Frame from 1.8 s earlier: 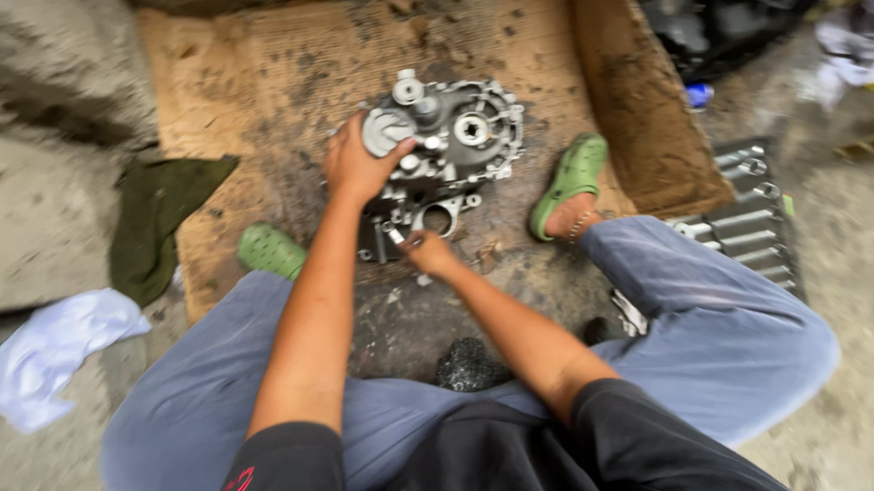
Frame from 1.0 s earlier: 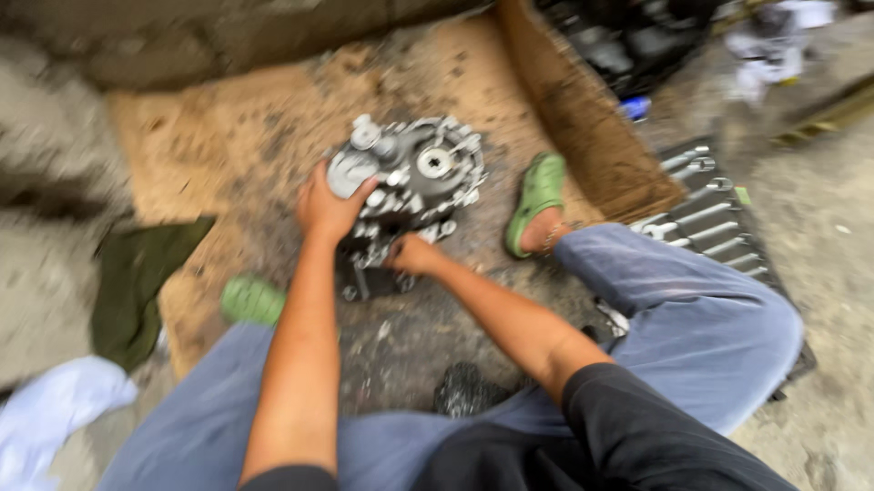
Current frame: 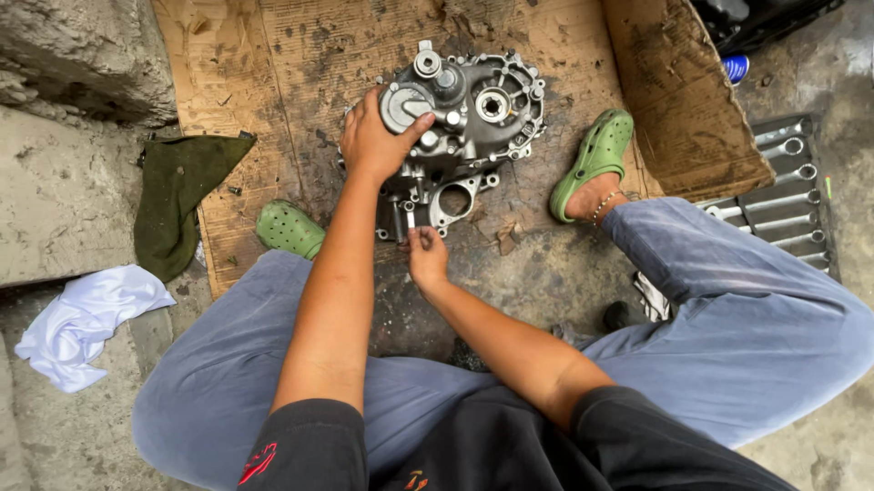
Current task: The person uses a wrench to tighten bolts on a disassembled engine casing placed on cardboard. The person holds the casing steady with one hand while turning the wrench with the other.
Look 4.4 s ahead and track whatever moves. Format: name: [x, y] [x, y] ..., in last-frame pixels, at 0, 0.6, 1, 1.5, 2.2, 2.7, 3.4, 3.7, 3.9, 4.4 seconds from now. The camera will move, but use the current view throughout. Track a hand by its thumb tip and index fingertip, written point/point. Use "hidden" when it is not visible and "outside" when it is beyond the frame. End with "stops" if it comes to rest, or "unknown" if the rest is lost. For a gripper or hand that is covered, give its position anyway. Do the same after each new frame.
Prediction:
small silver combination wrench: [411, 224] [422, 206] [409, 224] [421, 206] [412, 225] [424, 206] [425, 219] [424, 208] [424, 207] [414, 224]
right hand: [407, 224]/[406, 231] [423, 206]/[435, 208] [409, 226]/[408, 234] [420, 209]/[430, 206] [413, 224]/[410, 235] [425, 206]/[443, 213] [429, 223]/[434, 228] [425, 205]/[437, 211] [424, 206]/[436, 210] [416, 231]/[414, 236]

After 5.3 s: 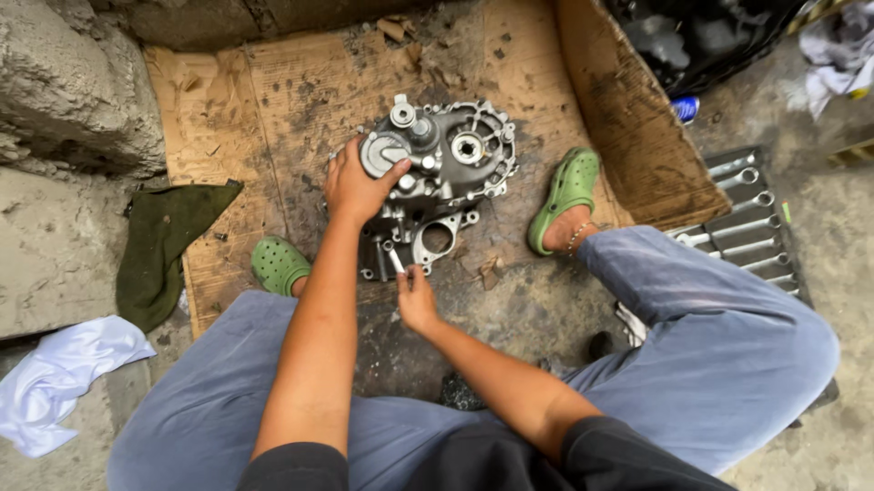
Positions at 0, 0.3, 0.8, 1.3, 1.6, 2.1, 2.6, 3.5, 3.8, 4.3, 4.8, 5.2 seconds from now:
small silver combination wrench: [396, 262] [404, 251] [446, 261] [456, 259] [462, 247] [405, 250] [403, 250] [403, 247] [401, 255] [410, 259] [405, 248] [393, 262]
left hand: [408, 167]/[360, 139] [400, 163]/[352, 131] [395, 175]/[349, 147] [383, 177]/[339, 142] [399, 168]/[353, 135] [408, 170]/[359, 138] [407, 173]/[357, 139] [408, 164]/[357, 132] stops
right hand: [400, 268]/[407, 266] [409, 260]/[416, 258] [450, 263]/[456, 263] [459, 264]/[464, 263] [459, 255]/[462, 251] [414, 252]/[427, 251] [403, 249]/[421, 253] [407, 246]/[422, 245] [402, 256]/[414, 259] [417, 261]/[426, 265] [406, 248]/[422, 249] [397, 268]/[398, 273]

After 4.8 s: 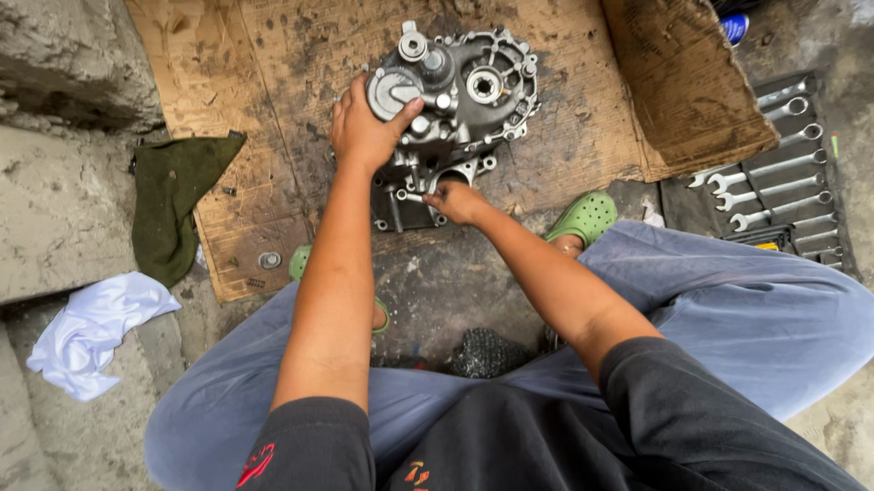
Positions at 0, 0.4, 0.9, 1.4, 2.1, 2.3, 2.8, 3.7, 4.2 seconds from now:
small silver combination wrench: [418, 198] [406, 213] [421, 195] [404, 213] [419, 195] [418, 196] [416, 215] [419, 194] [412, 210]
right hand: [419, 197]/[436, 198] [410, 220]/[412, 224] [418, 189]/[435, 180] [409, 206]/[415, 214] [421, 193]/[439, 197] [420, 195]/[432, 192] [419, 220]/[418, 224] [422, 194]/[442, 195] [416, 211]/[415, 218]

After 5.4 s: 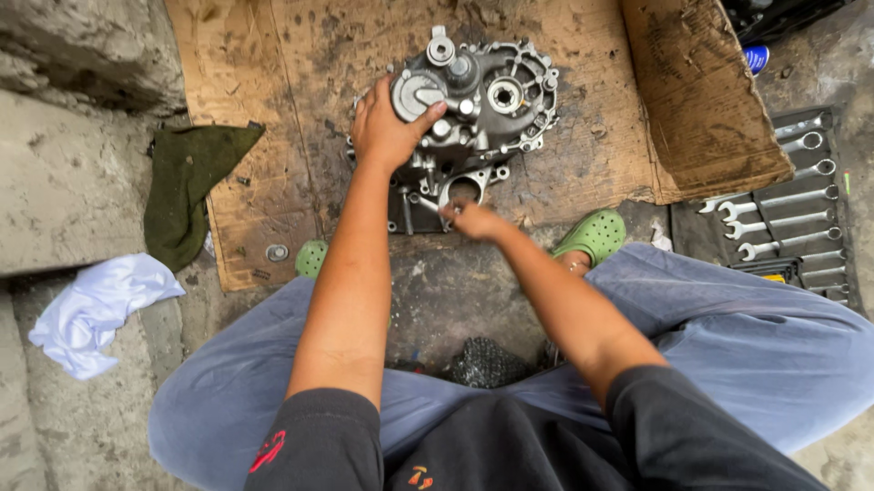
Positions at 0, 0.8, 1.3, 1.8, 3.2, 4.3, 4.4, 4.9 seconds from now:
right hand: [435, 207]/[447, 209] [437, 195]/[452, 200] [426, 207]/[437, 214] [438, 226]/[439, 233] [442, 204]/[456, 207] [438, 229]/[445, 234] [440, 217]/[452, 221] [438, 196]/[450, 198]

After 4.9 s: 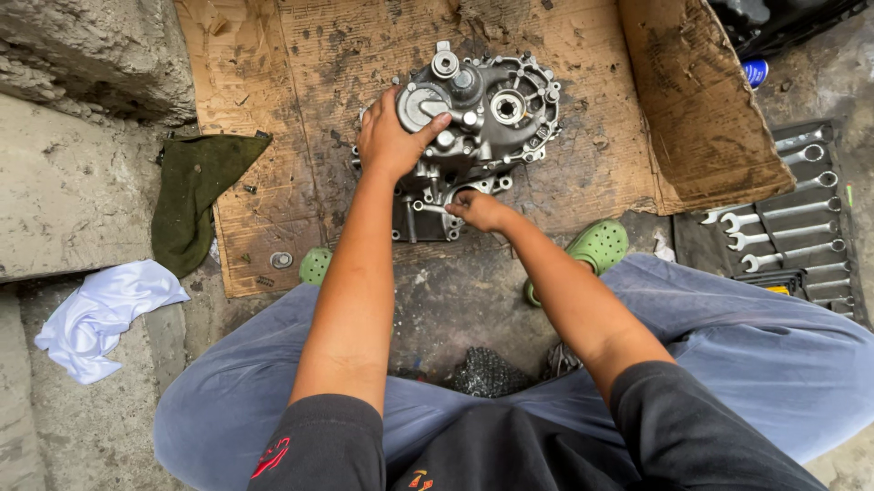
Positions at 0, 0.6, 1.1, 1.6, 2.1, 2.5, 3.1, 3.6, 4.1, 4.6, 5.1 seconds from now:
small silver combination wrench: [436, 209] [424, 245] [442, 211] [436, 209] [423, 224] [429, 234] [434, 210] [419, 233] [435, 208] [417, 226] [524, 198]
right hand: [442, 206]/[453, 208] [430, 250]/[429, 262] [454, 217]/[470, 222] [443, 208]/[458, 212] [427, 226]/[428, 233] [439, 236]/[438, 241] [439, 208]/[457, 212] [425, 241]/[421, 246] [441, 205]/[452, 207] [423, 221]/[420, 228] [535, 205]/[542, 204]

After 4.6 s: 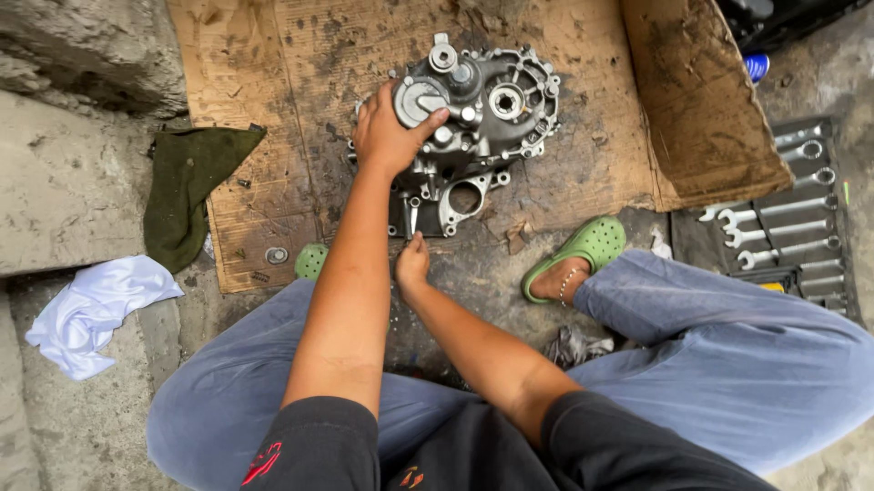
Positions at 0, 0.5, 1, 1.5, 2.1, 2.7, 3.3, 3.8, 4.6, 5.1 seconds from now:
small silver combination wrench: [414, 221] [521, 193] [576, 122] [559, 141] [551, 138] [518, 174] [554, 135] [543, 162] [534, 130] [528, 132]
left hand: [445, 119]/[392, 83] [437, 117]/[388, 81] [414, 125]/[372, 106] [400, 139]/[362, 114] [392, 137]/[357, 112] stops
right hand: [420, 216]/[416, 222] [533, 200]/[539, 199] [589, 127]/[609, 132] [571, 141]/[592, 147] [564, 136]/[587, 134] [526, 182]/[526, 184] [569, 137]/[572, 132] [547, 175]/[546, 180] [536, 147]/[550, 140] [532, 146]/[542, 142]

